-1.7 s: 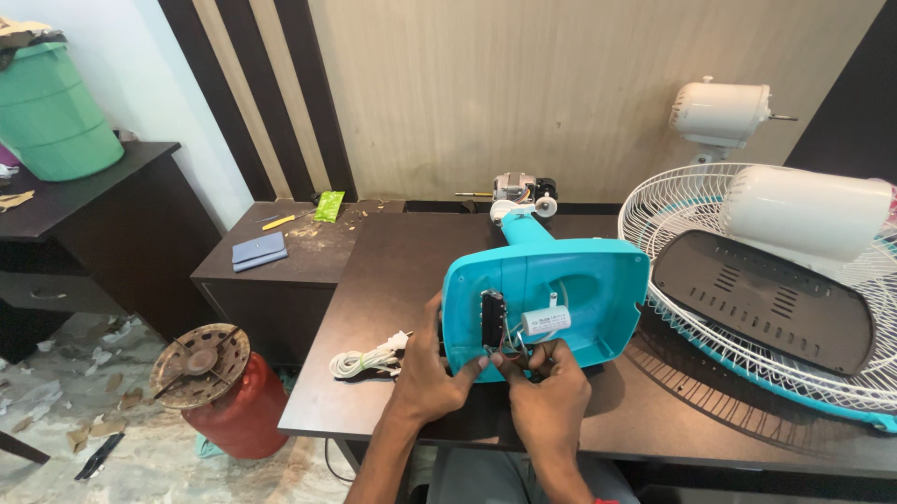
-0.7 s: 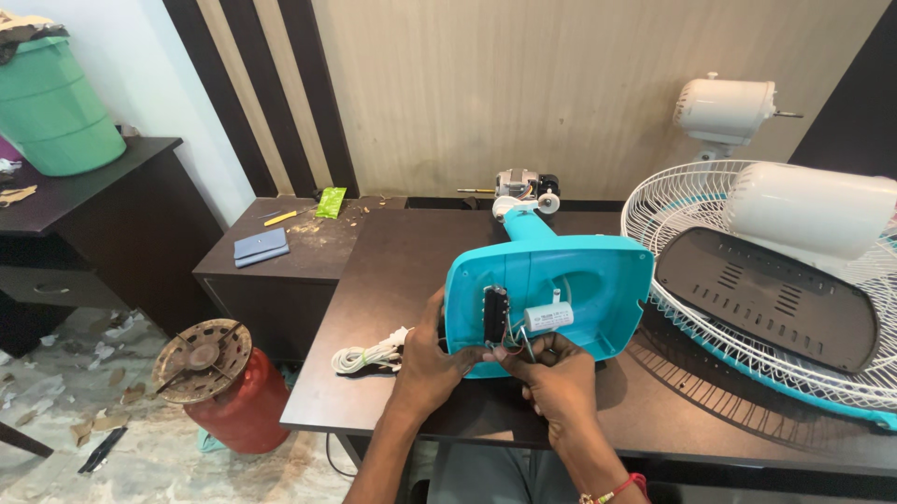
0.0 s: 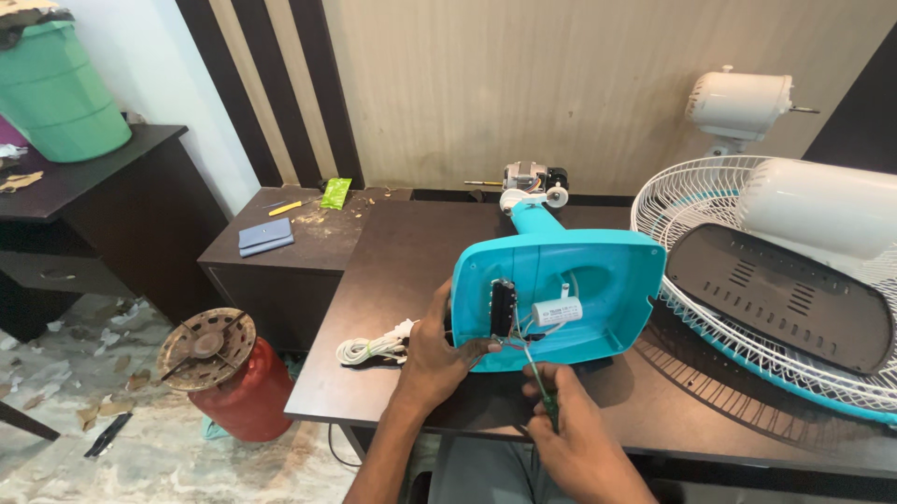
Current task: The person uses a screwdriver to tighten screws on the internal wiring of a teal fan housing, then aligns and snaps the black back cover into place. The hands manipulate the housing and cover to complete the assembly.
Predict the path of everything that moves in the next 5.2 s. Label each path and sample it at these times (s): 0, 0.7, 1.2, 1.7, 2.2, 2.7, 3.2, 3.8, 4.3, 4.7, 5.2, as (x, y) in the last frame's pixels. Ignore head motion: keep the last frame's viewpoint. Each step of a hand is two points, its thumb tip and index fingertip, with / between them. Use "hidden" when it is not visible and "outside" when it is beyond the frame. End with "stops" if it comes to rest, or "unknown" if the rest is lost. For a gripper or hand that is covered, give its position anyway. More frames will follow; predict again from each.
green-handled screwdriver: (542, 389) (537, 379) (537, 378) (539, 377) (532, 382) (519, 387) (515, 384) (510, 398) stops
right hand: (530, 422)/(529, 371) (541, 388)/(538, 372) (539, 381)/(534, 367) (542, 378)/(534, 367) (530, 382)/(525, 374) (520, 373)/(513, 369) (509, 382)/(522, 381) (517, 370)/(499, 381) (514, 371)/(500, 383) (516, 364)/(497, 377) (500, 377)/(496, 379)

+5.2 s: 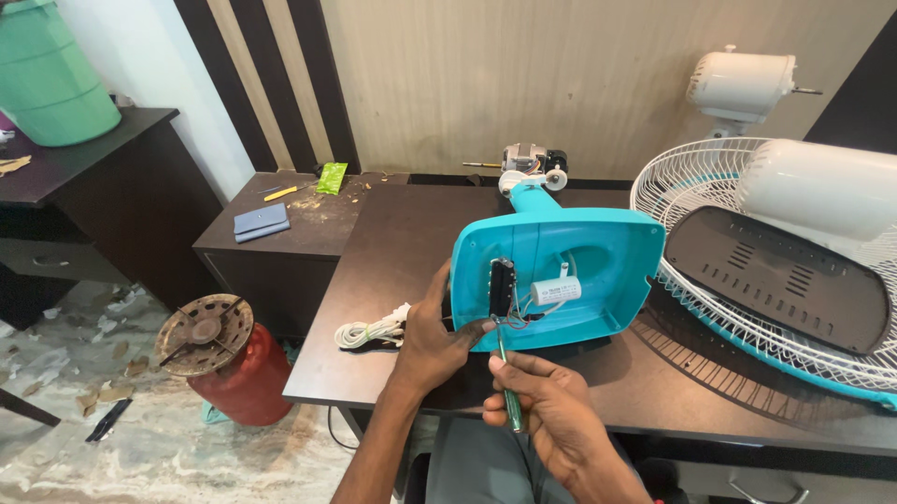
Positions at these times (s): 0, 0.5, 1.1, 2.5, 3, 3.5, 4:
right hand: (496, 361)/(492, 363) (505, 353)/(487, 361) (507, 352)/(488, 357) (513, 356)/(495, 359) (503, 362)/(490, 366) (503, 363)/(494, 367) (501, 372)/(490, 367)

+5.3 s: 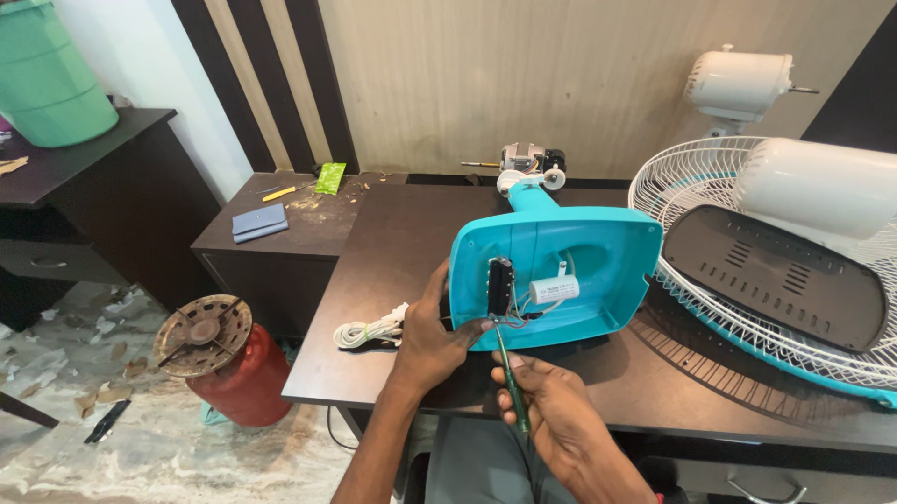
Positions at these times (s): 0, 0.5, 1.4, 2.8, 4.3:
right hand: (513, 358)/(495, 359) (505, 369)/(491, 360) (510, 372)/(488, 353) (494, 370)/(484, 366) (491, 355)/(498, 363)

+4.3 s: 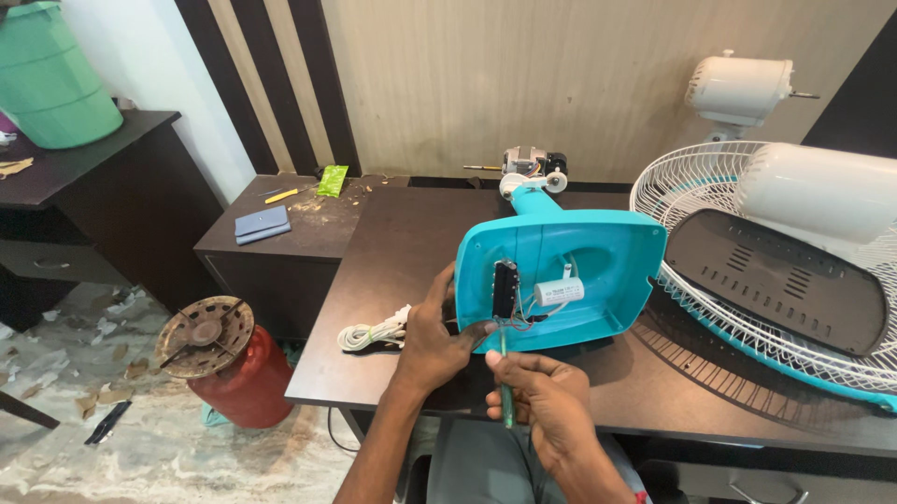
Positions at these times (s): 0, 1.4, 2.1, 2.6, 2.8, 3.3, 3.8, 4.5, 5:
right hand: (493, 356)/(500, 364) (499, 358)/(503, 374) (496, 355)/(493, 367) (502, 356)/(495, 366) (495, 352)/(489, 364) (503, 351)/(492, 362) (511, 346)/(500, 358) (509, 340)/(498, 350) (513, 335)/(503, 348)

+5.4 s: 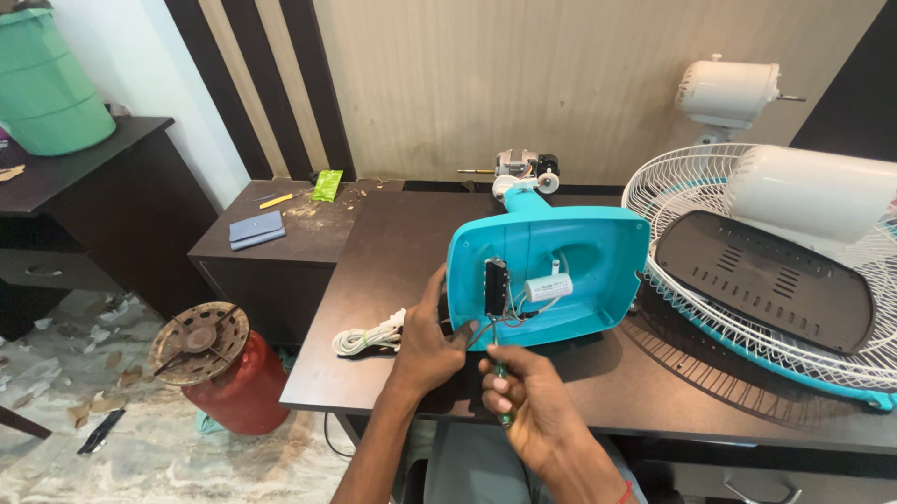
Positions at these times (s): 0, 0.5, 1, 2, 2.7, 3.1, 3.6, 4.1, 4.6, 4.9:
green-handled screwdriver: (500, 372) (502, 375) (498, 375) (498, 348) (501, 373) (503, 350) (502, 354) (494, 374) (502, 373) (525, 328)
left hand: (476, 325)/(455, 261) (478, 324)/(454, 261) (483, 325)/(455, 261) (477, 324)/(453, 261) (477, 325)/(453, 262) (475, 323)/(451, 261) (474, 324)/(452, 260) (476, 326)/(453, 261) (476, 303)/(453, 262) (492, 316)/(456, 262)
right hand: (495, 348)/(498, 358) (490, 354)/(495, 355) (491, 346)/(484, 351) (495, 339)/(491, 353) (498, 337)/(491, 353) (494, 339)/(501, 343) (488, 332)/(492, 337) (491, 328)/(486, 345) (486, 367)/(492, 349) (508, 331)/(524, 304)

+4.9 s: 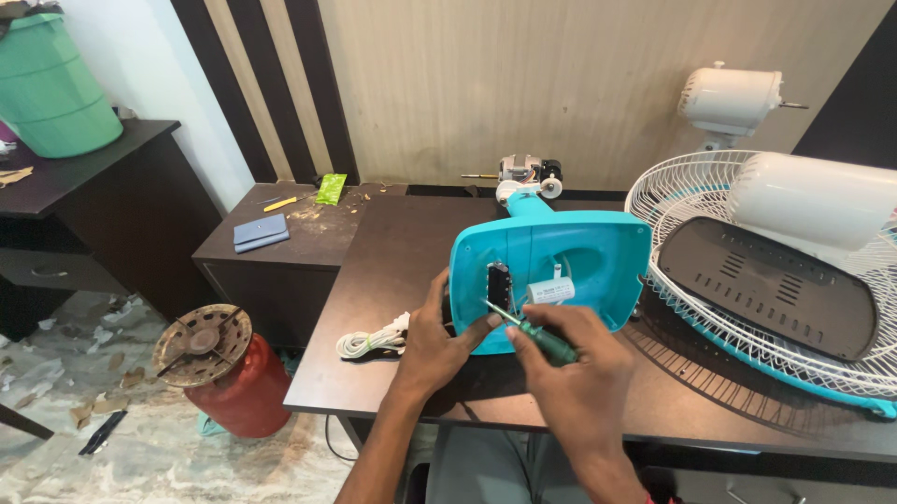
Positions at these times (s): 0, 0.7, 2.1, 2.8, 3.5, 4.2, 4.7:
green-handled screwdriver: (533, 332) (541, 318) (542, 322) (519, 314) (521, 312) (520, 300) (513, 294)
right hand: (515, 335)/(532, 308) (524, 312)/(534, 304) (531, 315)/(545, 310) (504, 314)/(512, 309) (511, 305)/(526, 285) (515, 299)/(521, 305) (513, 301)/(527, 301)

